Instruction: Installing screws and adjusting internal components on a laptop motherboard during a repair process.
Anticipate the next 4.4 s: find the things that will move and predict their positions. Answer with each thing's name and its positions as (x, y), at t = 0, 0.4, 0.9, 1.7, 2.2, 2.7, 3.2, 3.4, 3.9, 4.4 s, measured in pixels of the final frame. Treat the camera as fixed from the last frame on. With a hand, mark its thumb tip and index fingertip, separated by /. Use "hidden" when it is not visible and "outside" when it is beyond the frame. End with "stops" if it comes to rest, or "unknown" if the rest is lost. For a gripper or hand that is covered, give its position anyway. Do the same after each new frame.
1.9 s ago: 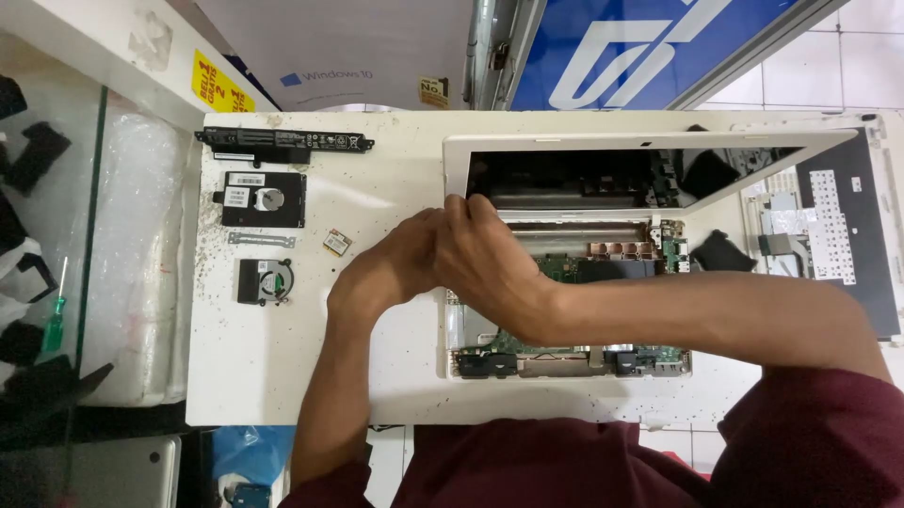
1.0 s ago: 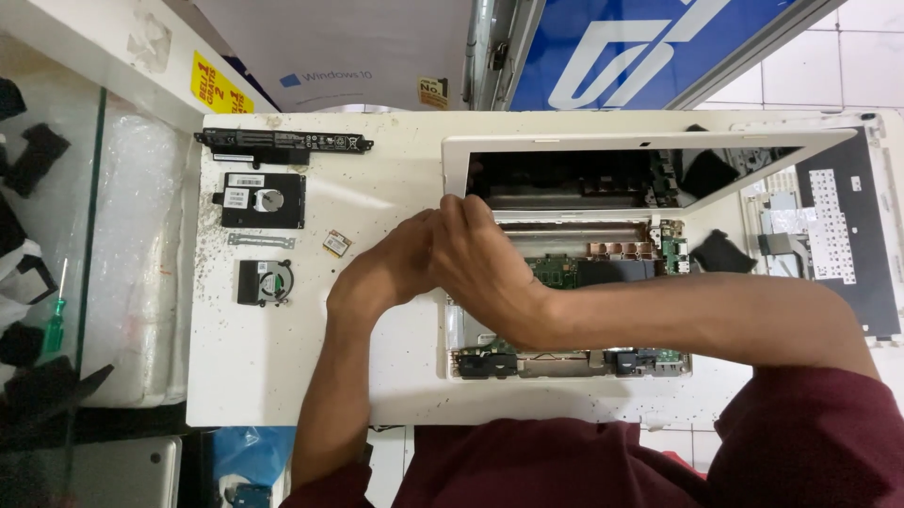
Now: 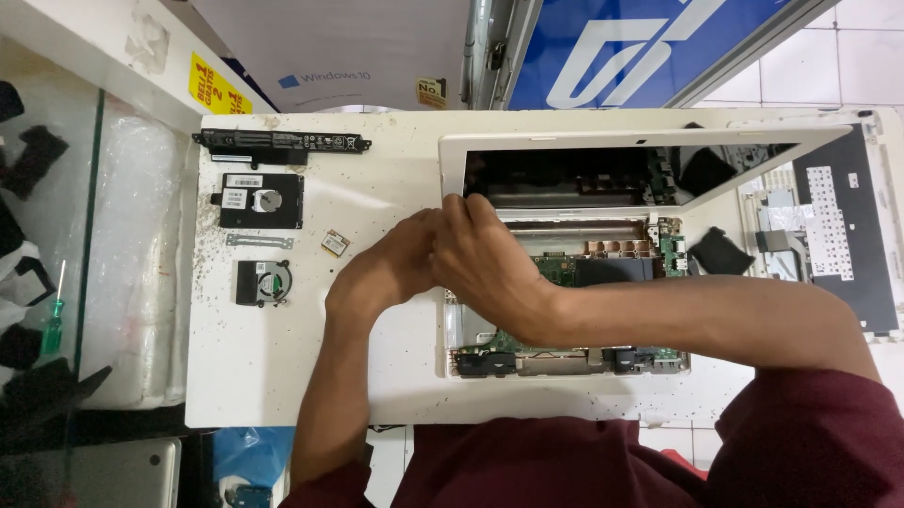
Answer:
left hand: (438, 274)/(447, 244) (446, 266)/(446, 240) (443, 265)/(442, 235) (457, 274)/(452, 234) (447, 270)/(449, 233) unknown

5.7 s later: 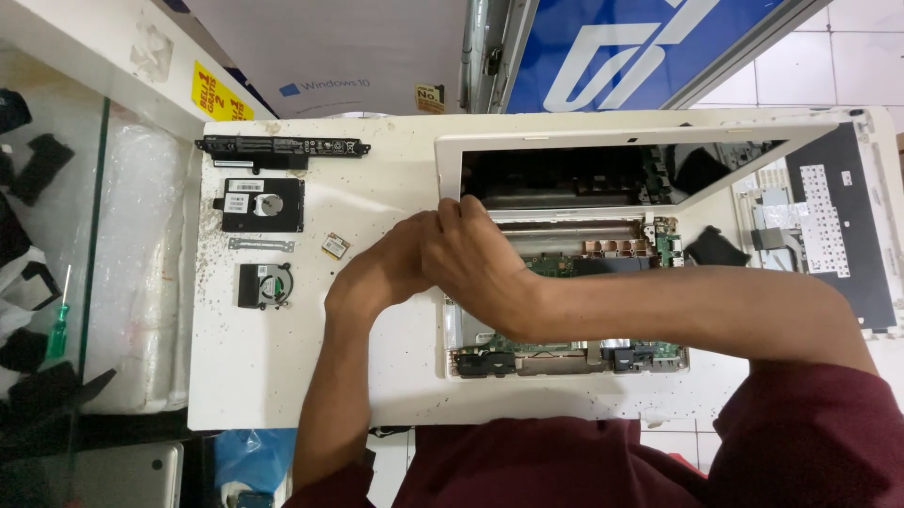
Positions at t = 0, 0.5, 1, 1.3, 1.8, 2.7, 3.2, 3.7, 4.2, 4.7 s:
orange and black precision screwdriver: hidden hidden hidden hidden hidden hidden (734, 270) (870, 350) (844, 376) (824, 406)
tiny dark screw: hidden hidden hidden hidden hidden hidden hidden (769, 312) (783, 335) hidden
right hand: (469, 261)/(465, 247) (476, 263)/(479, 252) (471, 263)/(473, 254) (469, 260)/(475, 254) (474, 259)/(478, 255) (513, 251)/(514, 255) (704, 278)/(711, 257) (873, 338)/(859, 339) (845, 365)/(834, 365) (832, 398)/(820, 395)

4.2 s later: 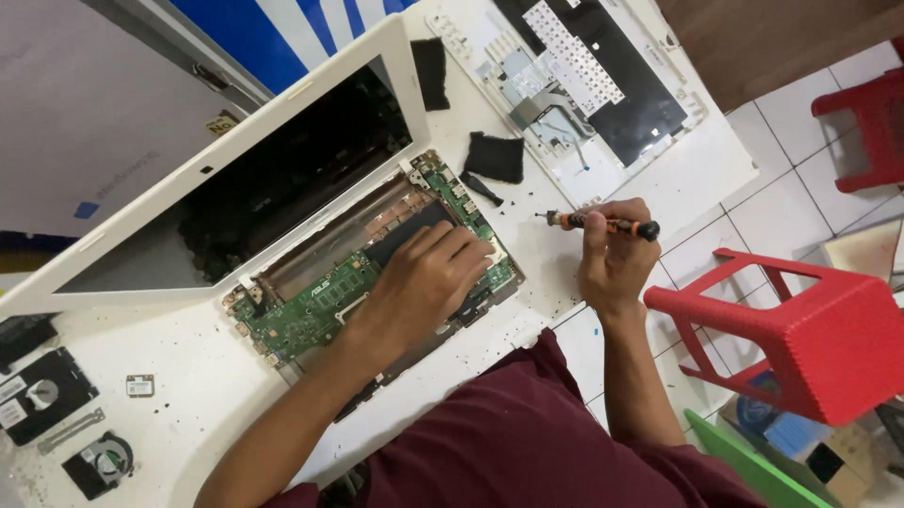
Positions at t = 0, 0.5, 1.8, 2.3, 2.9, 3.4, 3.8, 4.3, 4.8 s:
orange and black precision screwdriver: (602, 223) (575, 277) (425, 358) (348, 379) (337, 372) (336, 387) (327, 373) (344, 349) (323, 358)
left hand: (488, 264)/(489, 255) (473, 275)/(478, 269) (314, 420)/(302, 417) (254, 455)/(249, 456) (246, 452)/(229, 445) (266, 469)/(240, 462) (264, 439)/(243, 425) (248, 403)/(252, 386) (246, 404)/(243, 388)
right hand: (594, 213)/(592, 215) (573, 269)/(572, 266) (443, 362)/(423, 347) (353, 391)/(370, 355) (334, 393)/(339, 365) (336, 403)/(331, 372) (329, 379)/(320, 371) (343, 364)/(340, 336) (327, 361)/(324, 357)

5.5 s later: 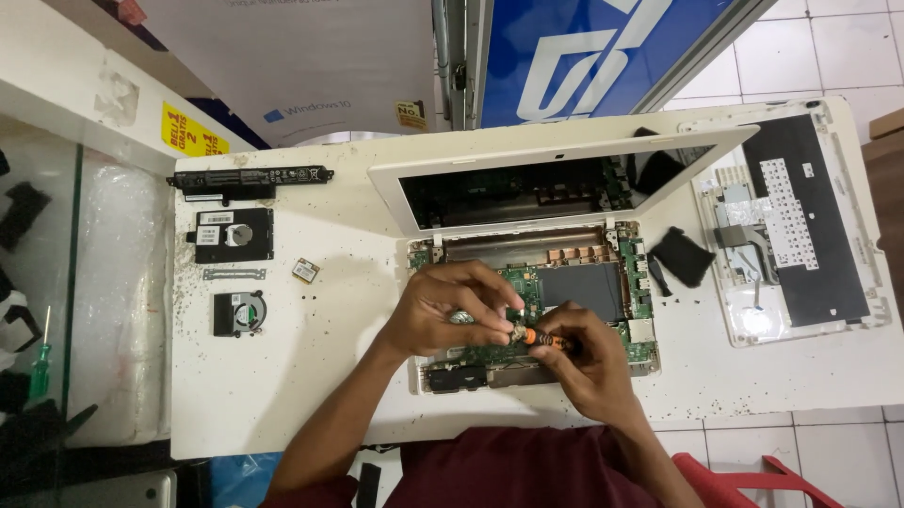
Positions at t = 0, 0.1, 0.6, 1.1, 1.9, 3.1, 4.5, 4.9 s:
orange and black precision screwdriver: (541, 337) (542, 337) (536, 335) (530, 338) (540, 267) (447, 255) hidden hidden
left hand: (503, 345)/(502, 332) (503, 346)/(500, 333) (499, 343)/(483, 338) (493, 346)/(487, 332) (414, 276)/(398, 279) (421, 287)/(398, 281) (427, 287)/(423, 281) (412, 296)/(418, 287)
right hand: (534, 349)/(542, 330) (539, 346)/(536, 332) (534, 346)/(535, 330) (525, 351)/(534, 331) (523, 275)/(521, 267) (437, 272)/(437, 261) (442, 272)/(435, 279) (454, 273)/(445, 279)

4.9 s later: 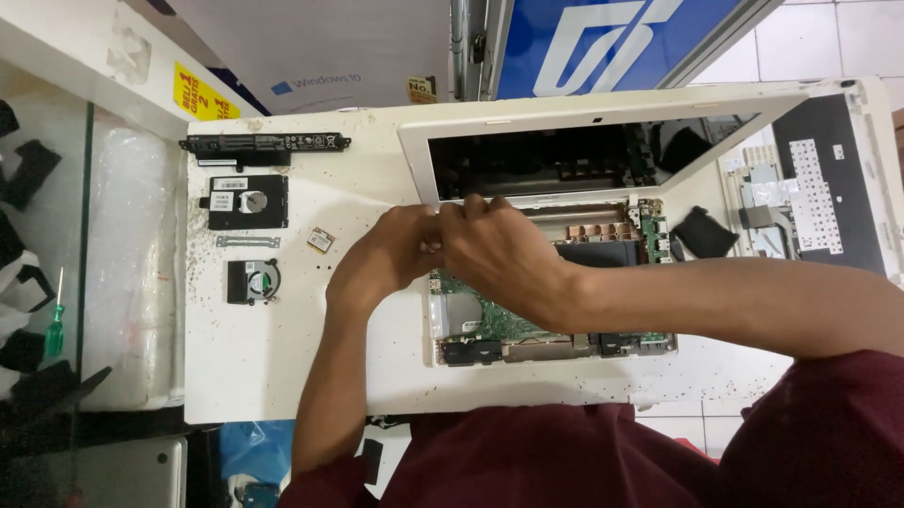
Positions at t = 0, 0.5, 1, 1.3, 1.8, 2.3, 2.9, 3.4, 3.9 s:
left hand: (441, 258)/(447, 250) (436, 256)/(442, 254) (424, 254)/(438, 254) (423, 253)/(435, 257) (427, 252)/(436, 255) (427, 251)/(440, 249) (423, 250)/(442, 245) stops
right hand: (487, 233)/(477, 239) (477, 254)/(477, 247) (474, 258)/(470, 244) (471, 262)/(466, 250) (475, 263)/(472, 253) (474, 259)/(471, 249) (470, 252)/(464, 242) stops

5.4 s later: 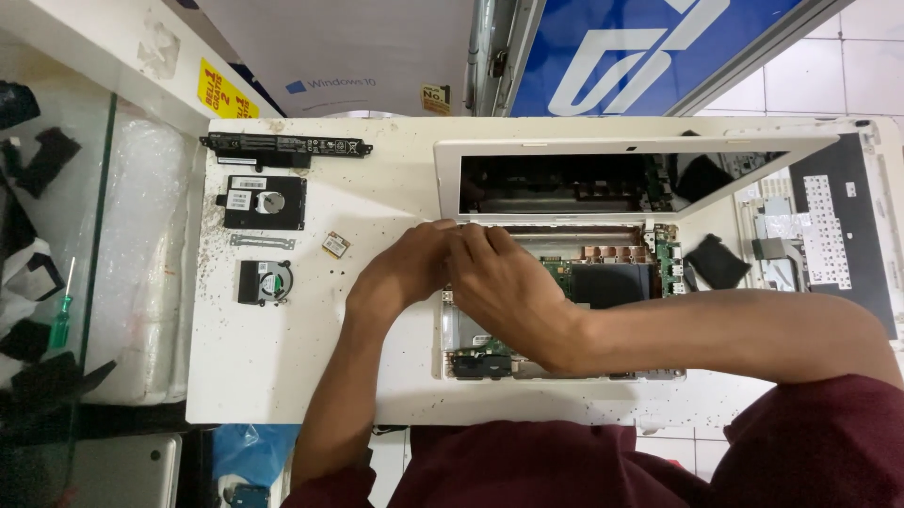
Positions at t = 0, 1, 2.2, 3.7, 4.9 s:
right hand: (495, 272)/(482, 266) (514, 270)/(508, 262) (508, 271)/(501, 266) (507, 268)/(498, 259) (501, 277)/(499, 264)

